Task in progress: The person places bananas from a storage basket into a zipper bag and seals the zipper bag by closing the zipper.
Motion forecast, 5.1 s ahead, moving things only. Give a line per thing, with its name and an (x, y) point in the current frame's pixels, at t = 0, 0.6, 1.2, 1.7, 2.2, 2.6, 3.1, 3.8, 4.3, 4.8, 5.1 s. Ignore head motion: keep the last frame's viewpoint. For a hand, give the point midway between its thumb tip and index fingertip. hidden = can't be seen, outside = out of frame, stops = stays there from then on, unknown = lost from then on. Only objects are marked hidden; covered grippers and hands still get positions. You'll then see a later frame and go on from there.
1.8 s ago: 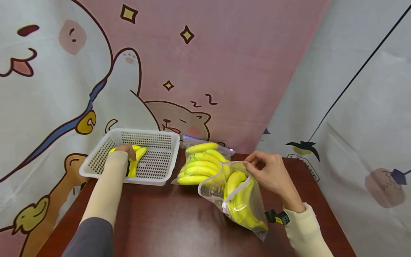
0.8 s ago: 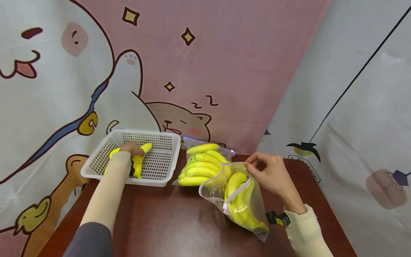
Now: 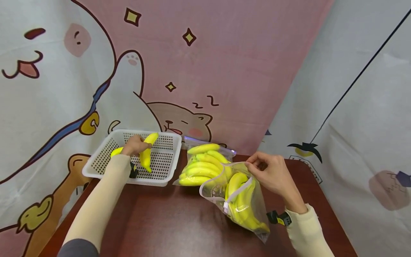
large yellow banana: (146, 151) (155, 149) (166, 152) (178, 157) (189, 165) (196, 174) (204, 183) (217, 181) (220, 182) (226, 184) (229, 190)
left hand: (151, 145) (161, 142) (173, 145) (186, 147) (200, 153) (210, 162) (220, 172) (225, 166) (226, 167) (230, 173) (235, 183)
right hand: (252, 167) (252, 167) (252, 167) (252, 167) (251, 167) (250, 167) (249, 167) (245, 171) (244, 174) stops

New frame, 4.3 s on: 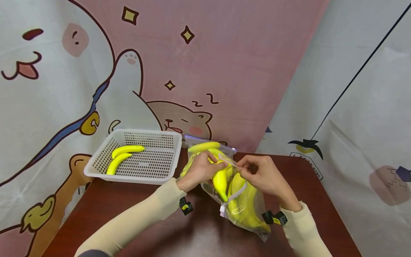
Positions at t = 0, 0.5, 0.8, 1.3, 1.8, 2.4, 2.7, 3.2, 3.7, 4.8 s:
large yellow banana: (220, 180) (226, 182) (230, 188) (235, 197) hidden hidden hidden hidden hidden hidden
left hand: (226, 165) (230, 171) (236, 181) (235, 186) (215, 167) (194, 149) (183, 145) (166, 141) (150, 140) (132, 152)
right hand: (244, 171) (242, 172) (241, 170) (242, 169) (245, 168) (250, 165) (250, 166) stops

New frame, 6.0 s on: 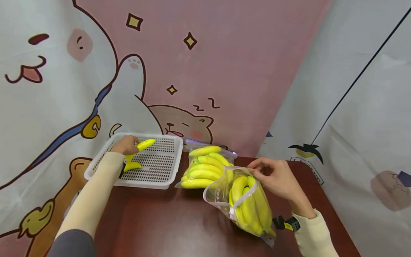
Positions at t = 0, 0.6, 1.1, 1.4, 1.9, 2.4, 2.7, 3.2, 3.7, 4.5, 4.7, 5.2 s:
slim yellow banana: (137, 148) (151, 145) (163, 146) (171, 149) (185, 154) (198, 162) (207, 168) (218, 180) (225, 182) (236, 187) (237, 189) hidden
left hand: (141, 148) (156, 144) (168, 145) (176, 148) (190, 153) (204, 164) (212, 169) (224, 181) (231, 183) (240, 187) (241, 189) (243, 206)

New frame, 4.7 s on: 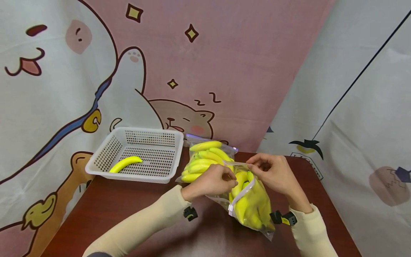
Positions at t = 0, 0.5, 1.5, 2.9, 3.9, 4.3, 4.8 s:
clear zipper bag with pink zip: (246, 198) (248, 199) (240, 193) (238, 192) stops
left hand: (241, 185) (244, 202) (233, 182) (242, 192) (178, 140) (162, 139) (141, 149)
right hand: (252, 167) (254, 166) (274, 159) (275, 176) (273, 171) stops

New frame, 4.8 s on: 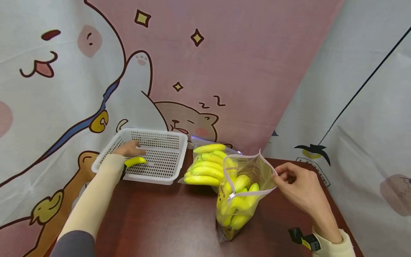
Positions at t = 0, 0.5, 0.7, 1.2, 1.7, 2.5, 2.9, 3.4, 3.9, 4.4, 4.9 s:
curved yellow banana: (131, 162) (131, 162) (131, 162) (131, 162) (135, 164) (136, 161) (133, 157) (140, 150) (155, 147) (171, 146) (186, 146)
left hand: (145, 150) (133, 162) (131, 164) (134, 164) (138, 164) (142, 161) (142, 157) (148, 150) (164, 146) (179, 146) (194, 147)

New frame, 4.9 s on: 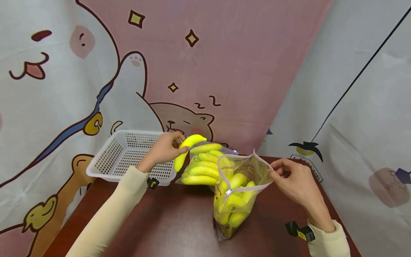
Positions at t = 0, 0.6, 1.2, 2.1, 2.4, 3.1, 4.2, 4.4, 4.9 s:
curved yellow banana: (185, 146) (207, 143) (234, 148) (238, 182) hidden hidden hidden hidden hidden
clear zipper bag with pink zip: (237, 193) (237, 192) (235, 193) (236, 195) (237, 195) (237, 192) (226, 193) stops
left hand: (191, 147) (215, 142) (242, 146) (248, 170) (247, 183) (232, 188) (198, 168) (197, 167) (195, 174)
right hand: (275, 171) (273, 170) (272, 169) (274, 167) (275, 168) (275, 161) (272, 175) (272, 174) (260, 174)

